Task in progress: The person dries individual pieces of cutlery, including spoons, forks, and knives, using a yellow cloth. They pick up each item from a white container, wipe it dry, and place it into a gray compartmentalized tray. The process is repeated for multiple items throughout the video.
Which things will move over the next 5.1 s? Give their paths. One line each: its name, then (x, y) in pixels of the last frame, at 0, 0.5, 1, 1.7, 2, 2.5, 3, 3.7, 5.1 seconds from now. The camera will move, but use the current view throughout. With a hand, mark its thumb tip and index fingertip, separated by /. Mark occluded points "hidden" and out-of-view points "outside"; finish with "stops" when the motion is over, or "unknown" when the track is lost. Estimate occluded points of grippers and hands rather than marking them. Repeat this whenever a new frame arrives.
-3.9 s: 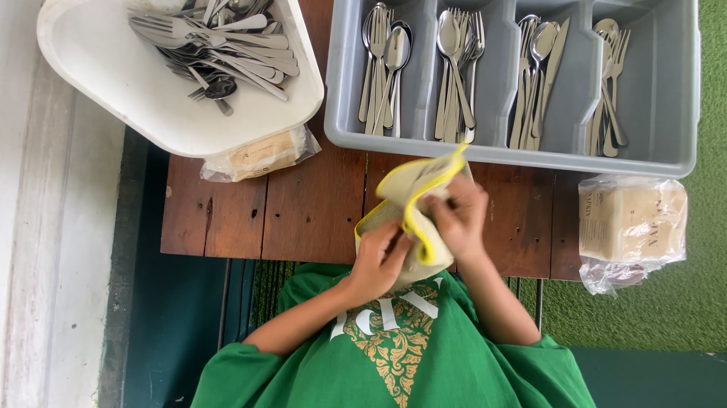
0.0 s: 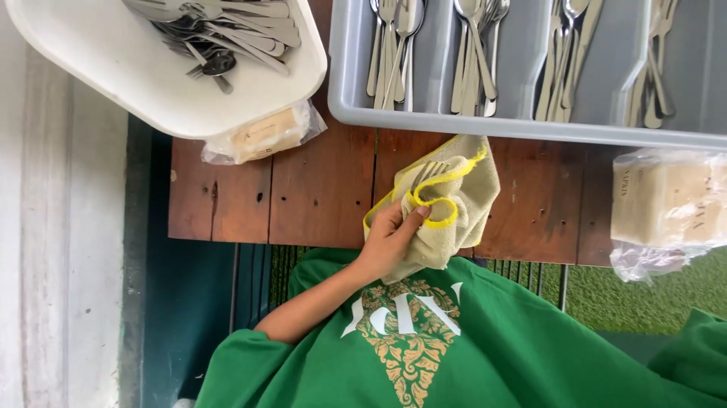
steel fork: (418, 186) (411, 177) (421, 184) (434, 184) (459, 144) hidden hidden (435, 178) (455, 136)
left hand: (426, 208)/(433, 223) (415, 208)/(421, 224) (423, 207)/(433, 220) (424, 211)/(439, 229) (422, 226)/(436, 240) (419, 242)/(429, 244) (425, 240)/(429, 258) (413, 219)/(416, 246) (410, 221)/(413, 247)

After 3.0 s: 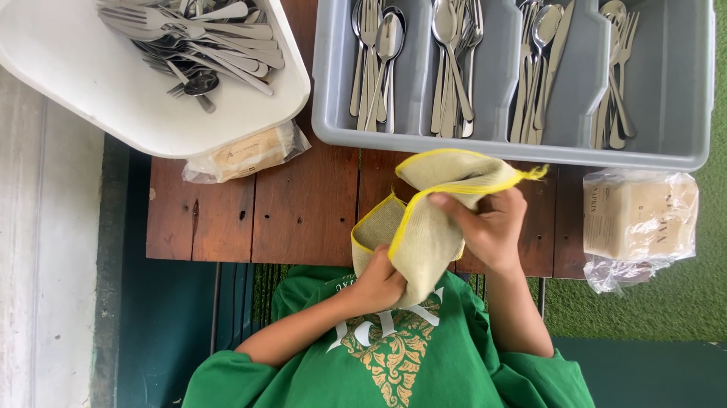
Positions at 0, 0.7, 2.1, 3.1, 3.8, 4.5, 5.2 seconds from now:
beige cloth with yellow trim: (429, 221) (422, 226) (418, 225) (424, 218) (420, 222) (414, 230) (417, 234)
steel fork: hidden (421, 195) (440, 155) (451, 155) (446, 157) (436, 159) (428, 185)
left hand: (412, 255)/(416, 273) (401, 235)/(404, 262) (398, 237)/(401, 263) (407, 255)/(400, 277) (408, 254)/(400, 274) (409, 246)/(400, 267) (408, 261)/(409, 265)
right hand: (441, 199)/(448, 187) (415, 233)/(417, 233) (408, 222)/(413, 220) (439, 173)/(442, 182) (434, 185)/(434, 189) (422, 199)/(423, 197) (412, 231)/(418, 228)

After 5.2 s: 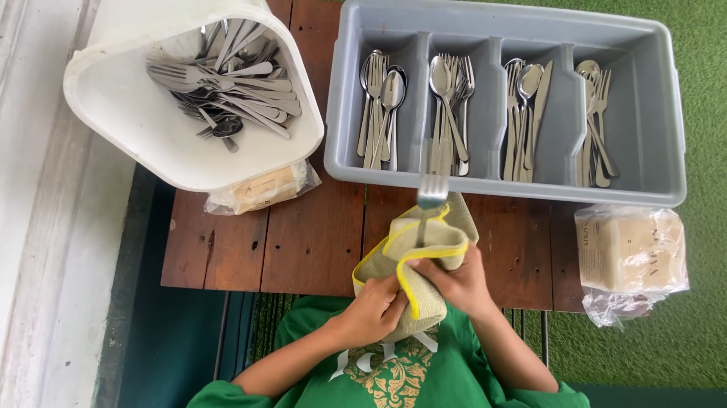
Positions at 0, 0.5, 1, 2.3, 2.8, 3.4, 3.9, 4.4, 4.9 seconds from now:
beige cloth with yellow trim: (417, 263) (421, 260) (426, 261) (422, 253) (440, 246) (430, 258) (427, 261) (417, 259) (408, 255)
steel fork: (426, 218) (444, 204) (446, 212) hidden hidden (417, 262) (439, 233) (421, 246) (417, 230)
left hand: (409, 289)/(410, 293) (413, 298)/(406, 304) (417, 295)/(414, 306) (400, 278)/(411, 290) (404, 286)/(403, 299) (410, 285)/(401, 300) (404, 295)/(391, 310) (400, 281)/(398, 295) (391, 265)/(388, 283)
right hand: (412, 260)/(417, 258) (429, 241)/(434, 227) (438, 230)/(442, 227) (430, 250)/(431, 239) (470, 222)/(478, 207) (420, 279)/(431, 275) (436, 253)/(443, 245) (405, 270)/(408, 260) (397, 256)/(400, 249)

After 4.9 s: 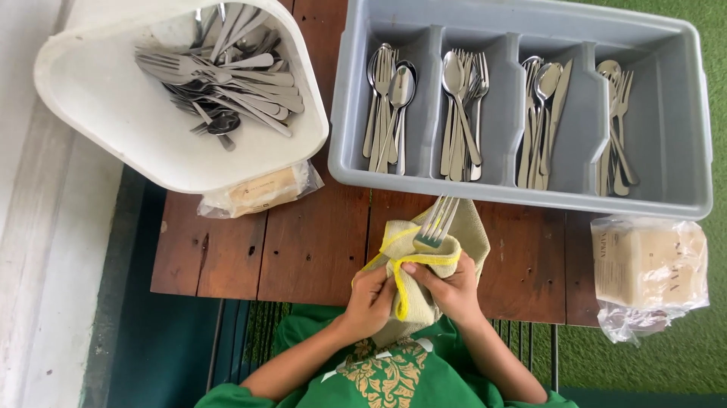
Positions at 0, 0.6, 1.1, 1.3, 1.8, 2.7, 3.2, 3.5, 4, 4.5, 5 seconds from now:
beige cloth with yellow trim: (418, 266) (439, 262) (430, 264) (435, 261) (435, 261) (415, 238) (415, 234) (414, 230) (418, 222) (398, 249) (373, 246)
steel fork: (428, 240) (478, 217) (457, 227) (460, 222) (456, 202) (385, 139) (385, 134) (389, 124) (382, 89) stops
left hand: (399, 277)/(397, 296) (420, 283)/(412, 303) (420, 278)/(431, 288) (436, 291)/(441, 299) (428, 275)/(420, 294) (390, 180)/(385, 207) (392, 172)/(391, 192) (394, 175)/(406, 186) (400, 172)/(410, 175) (371, 222)/(366, 220) (337, 223)/(329, 226)
right hand: (407, 268)/(411, 261) (466, 228)/(470, 221) (432, 272)/(433, 262) (445, 261)/(452, 263) (435, 257)/(436, 256) (440, 223)/(433, 223) (439, 215)/(433, 208) (446, 214)/(439, 204) (449, 214)/(443, 204) (401, 242)/(411, 247) (356, 246)/(377, 247)

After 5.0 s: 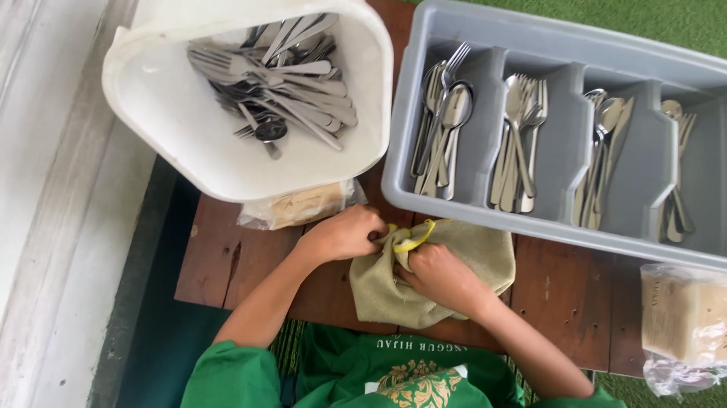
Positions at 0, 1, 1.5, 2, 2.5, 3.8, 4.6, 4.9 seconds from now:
beige cloth with yellow trim: (415, 274) (413, 280) (419, 281) (436, 267) (434, 266) (421, 268) (425, 275) (430, 269)
steel fork: hidden (276, 97) (294, 208) (628, 212) (568, 175) (447, 164) (433, 204) (467, 222)
left hand: (378, 245)/(369, 248) (385, 238)/(387, 231) (400, 245)/(392, 241) (410, 237)/(409, 236) (416, 225)/(410, 220) (424, 244)/(423, 240) (433, 263)/(408, 278) (434, 280)/(412, 289)
right hand: (398, 273)/(420, 275) (309, 135)/(305, 129) (349, 242)/(348, 234) (519, 252)/(517, 238) (484, 235)/(473, 237) (457, 235)/(466, 217) (431, 256)/(426, 246) (457, 240)/(453, 234)

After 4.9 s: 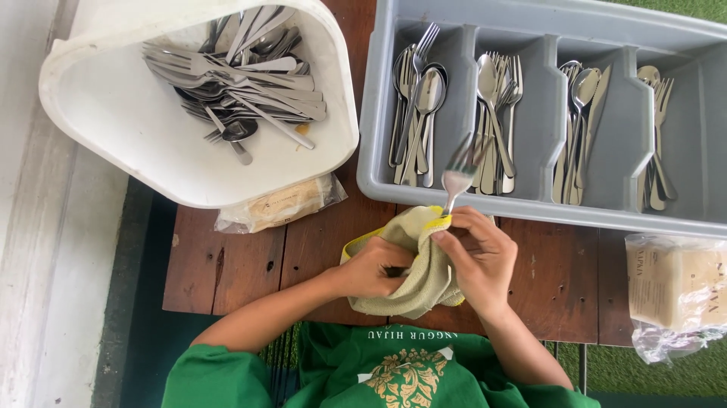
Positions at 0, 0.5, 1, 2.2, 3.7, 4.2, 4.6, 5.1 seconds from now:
beige cloth with yellow trim: (415, 261) (414, 264) (420, 263) (427, 272) (426, 272) (417, 272) stops
steel fork: (448, 210) (443, 225) (458, 212) (452, 238) hidden (419, 228) (459, 227) (453, 221)
left hand: (420, 270)/(399, 281) (421, 260)/(399, 271) (432, 280)/(427, 288) (433, 289)/(403, 297) (424, 270)/(416, 283) (411, 255)/(417, 255) (420, 276)/(415, 287) (419, 262)/(407, 281)
right hand: (438, 229)/(433, 224) (423, 251)/(423, 248) (446, 227)/(446, 226) (447, 250)/(456, 240) (463, 232)/(482, 223) (425, 238)/(438, 217) (470, 231)/(458, 238) (426, 245)/(425, 247)

